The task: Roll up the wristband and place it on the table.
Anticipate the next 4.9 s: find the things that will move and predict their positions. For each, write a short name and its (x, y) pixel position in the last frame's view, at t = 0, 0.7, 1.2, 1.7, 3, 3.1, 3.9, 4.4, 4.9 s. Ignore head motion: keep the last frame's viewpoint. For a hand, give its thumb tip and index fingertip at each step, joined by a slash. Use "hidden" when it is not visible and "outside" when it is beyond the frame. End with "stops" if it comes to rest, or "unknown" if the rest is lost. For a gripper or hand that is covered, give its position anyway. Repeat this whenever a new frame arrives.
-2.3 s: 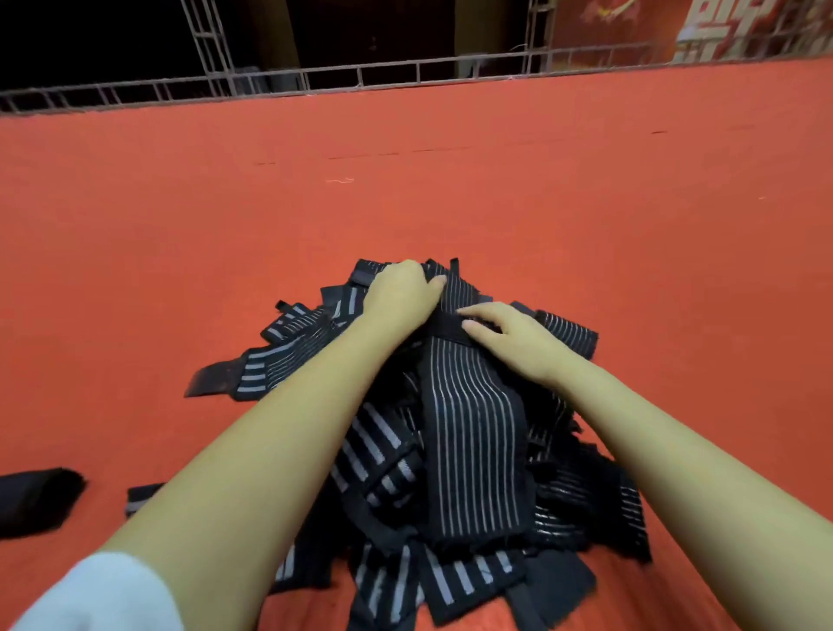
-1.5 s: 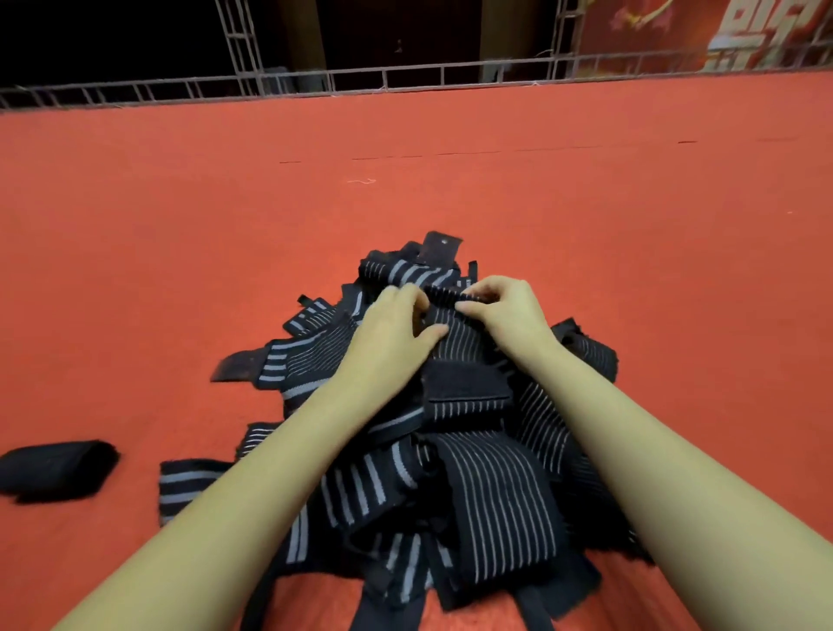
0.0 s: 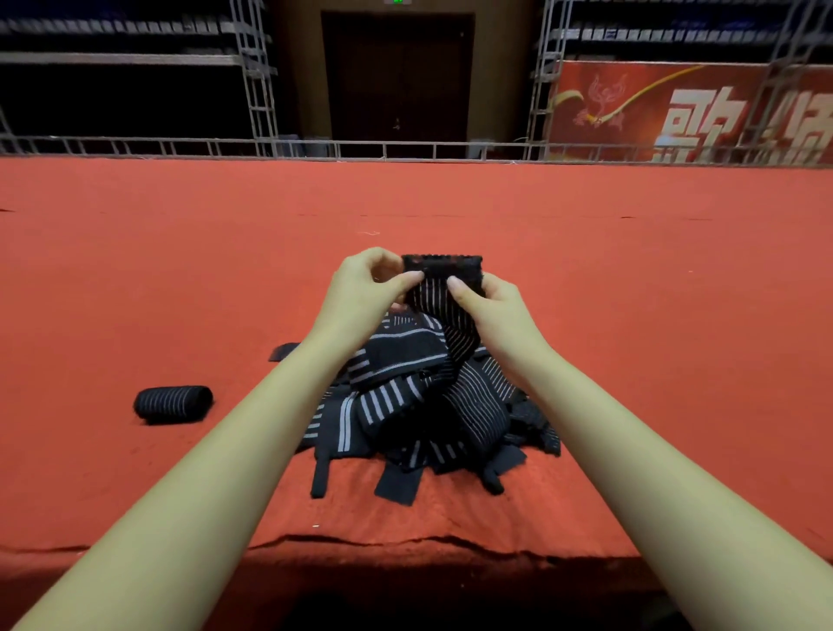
black wristband with thin white stripes: (445, 312) (412, 381) (390, 513) (398, 517) (251, 530) (251, 529) (240, 482) stops
black wristband with thin white stripes and velcro patch: hidden hidden hidden hidden hidden hidden (354, 344) (373, 336) (369, 343)
black wrap with wide gray stripes: (401, 349) (401, 349) (401, 349) (401, 349) (401, 349) (401, 349) (411, 362) (454, 347) (441, 351)
left hand: (418, 272)/(409, 272) (362, 171)/(356, 174) (349, 277)/(344, 280) (374, 452)/(365, 454) (228, 463)/(219, 458) (226, 463)/(222, 458) (394, 365)/(399, 372) (374, 348)/(358, 332) (362, 349)/(372, 339)
right hand: (448, 280)/(435, 275) (420, 197)/(396, 196) (396, 299)/(375, 298) (407, 471)/(396, 462) (252, 487)/(265, 452) (252, 486)/(264, 454) (411, 346)/(401, 335) (387, 361)/(384, 337) (361, 327)/(356, 335)

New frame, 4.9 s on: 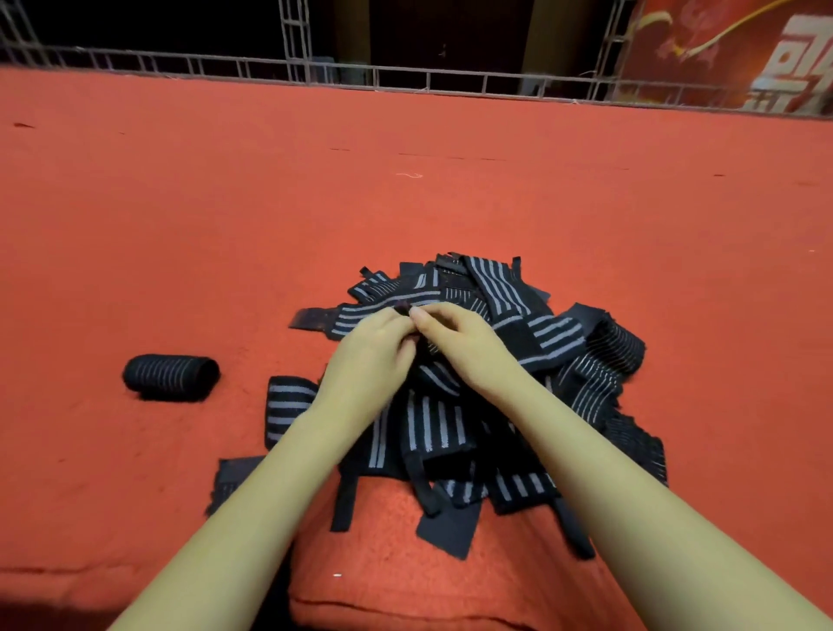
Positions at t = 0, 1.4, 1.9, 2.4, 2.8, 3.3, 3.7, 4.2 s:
black wristband with thin white stripes and velcro patch: (419, 332) outside outside (245, 591) (261, 615) outside (510, 621) (512, 616)
left hand: (406, 334)/(419, 320) (104, 152)/(137, 133) (225, 529)/(217, 526) (219, 467)/(214, 477) (283, 441)/(292, 449) (509, 504)/(507, 493) (479, 497)/(482, 496) (487, 504)/(495, 510)
right hand: (409, 307)/(399, 315) (192, 479)/(202, 448) (257, 538)/(255, 553) (268, 471)/(268, 475) (320, 464)/(319, 473) (539, 514)/(536, 502) (514, 508)/(507, 495) (511, 514)/(511, 488)

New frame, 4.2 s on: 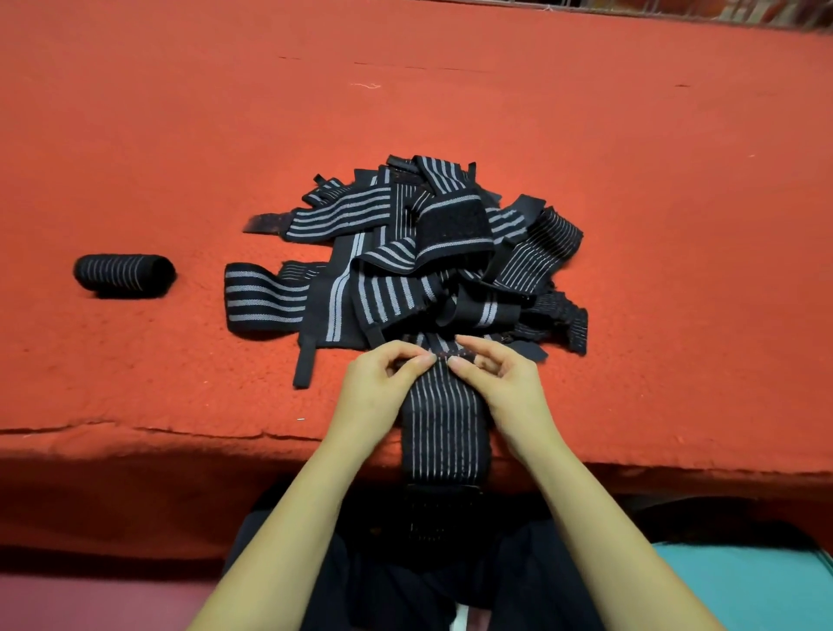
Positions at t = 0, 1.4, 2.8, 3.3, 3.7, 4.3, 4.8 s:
black wristband with thin white stripes and velcro patch: (445, 427) (441, 430) (439, 413) (440, 406) stops
left hand: (429, 356)/(435, 358) (435, 372)/(437, 357) (430, 344)/(440, 356) (429, 342)/(437, 362) (427, 343)/(430, 359) (431, 342)/(439, 353) (433, 348)/(442, 346)

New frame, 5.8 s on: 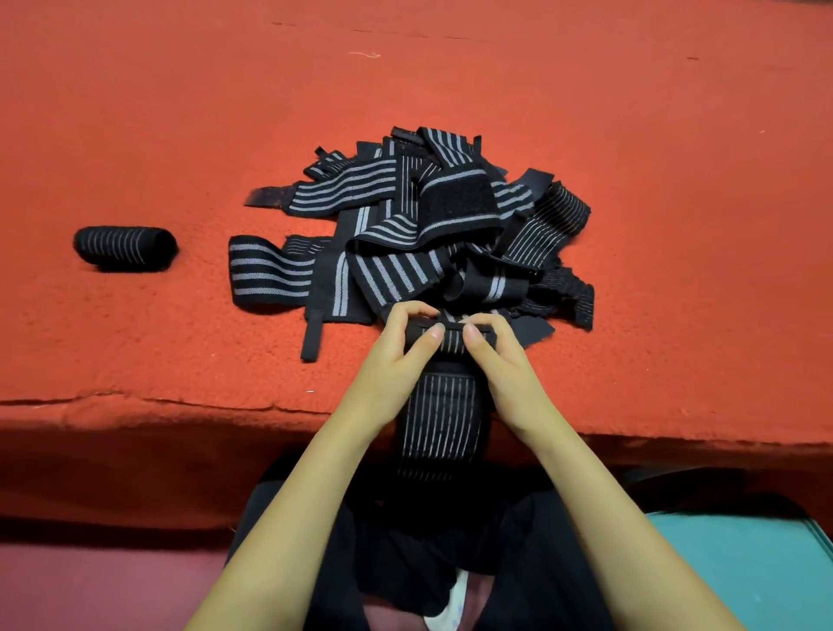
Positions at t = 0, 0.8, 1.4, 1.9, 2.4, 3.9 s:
black wristband with thin white stripes and velcro patch: (446, 368) (446, 361) (447, 359) (446, 358) (446, 352) (443, 347)
right hand: (456, 328)/(452, 328) (455, 336)/(455, 321) (468, 332)/(455, 325) (459, 342)/(460, 316) (454, 321)/(462, 308) (462, 320)/(459, 315)

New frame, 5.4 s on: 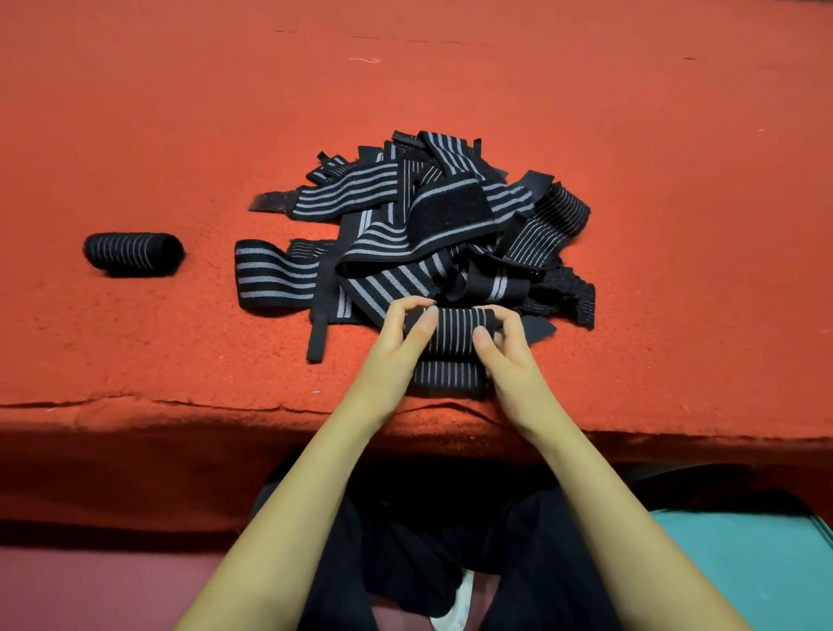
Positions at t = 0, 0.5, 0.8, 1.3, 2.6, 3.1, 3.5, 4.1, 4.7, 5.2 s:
black wristband with thin white stripes and velcro patch: (450, 338) (453, 336) (441, 337) (184, 304) (138, 285) (115, 281) stops
black wristband with thin white stripes: (551, 228) (551, 228) (551, 228) (551, 228) (551, 228) (551, 228) (551, 228) (545, 232) (583, 245) (569, 267)
black wrap with wide gray stripes: (450, 212) (450, 212) (450, 212) (450, 212) (450, 212) (450, 212) (450, 212) (420, 232) (400, 223) (415, 228)
left hand: (437, 314)/(441, 306) (443, 320)/(439, 303) (432, 317)/(427, 322) (142, 319)/(131, 271) (87, 291)/(90, 251) (247, 237)/(252, 216) (462, 228)/(461, 199) (520, 289)/(510, 260) (513, 247)/(483, 250) (556, 201)/(557, 181)
right hand: (468, 327)/(468, 310) (467, 331)/(463, 311) (442, 350)/(451, 318) (170, 314)/(191, 289) (132, 296)/(137, 257) (290, 206)/(292, 190) (495, 242)/(491, 225) (530, 253)/(546, 264) (604, 309)/(619, 292) (596, 215)/(600, 203)

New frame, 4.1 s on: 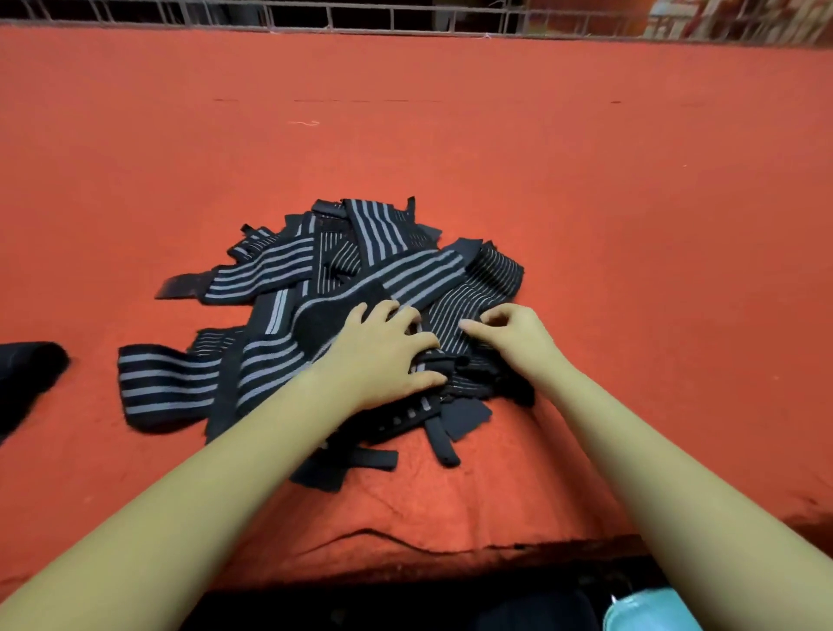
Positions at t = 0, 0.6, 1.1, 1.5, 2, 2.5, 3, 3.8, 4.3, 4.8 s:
black wristband with thin white stripes: (475, 299) (513, 314) (509, 330) (509, 344) (520, 345) (485, 346) (383, 349) (257, 356) (23, 495) outside
black wrap with wide gray stripes: (341, 312) (313, 308) (331, 311) (331, 311) (331, 311) (331, 311) hidden hidden hidden hidden
left hand: (448, 372)/(440, 335) (434, 329)/(408, 329) (484, 265)/(484, 242) (464, 263)/(453, 260) (520, 284)/(511, 282) (473, 347)/(508, 302) (354, 296)/(353, 292) (108, 216)/(127, 263) outside outside
right hand: (461, 324)/(481, 333) (544, 381)/(555, 364) (528, 275)/(532, 260) (507, 279)/(504, 271) (547, 309)/(539, 299) (501, 301)/(502, 299) (388, 310)/(395, 262) (228, 246)/(219, 259) outside outside

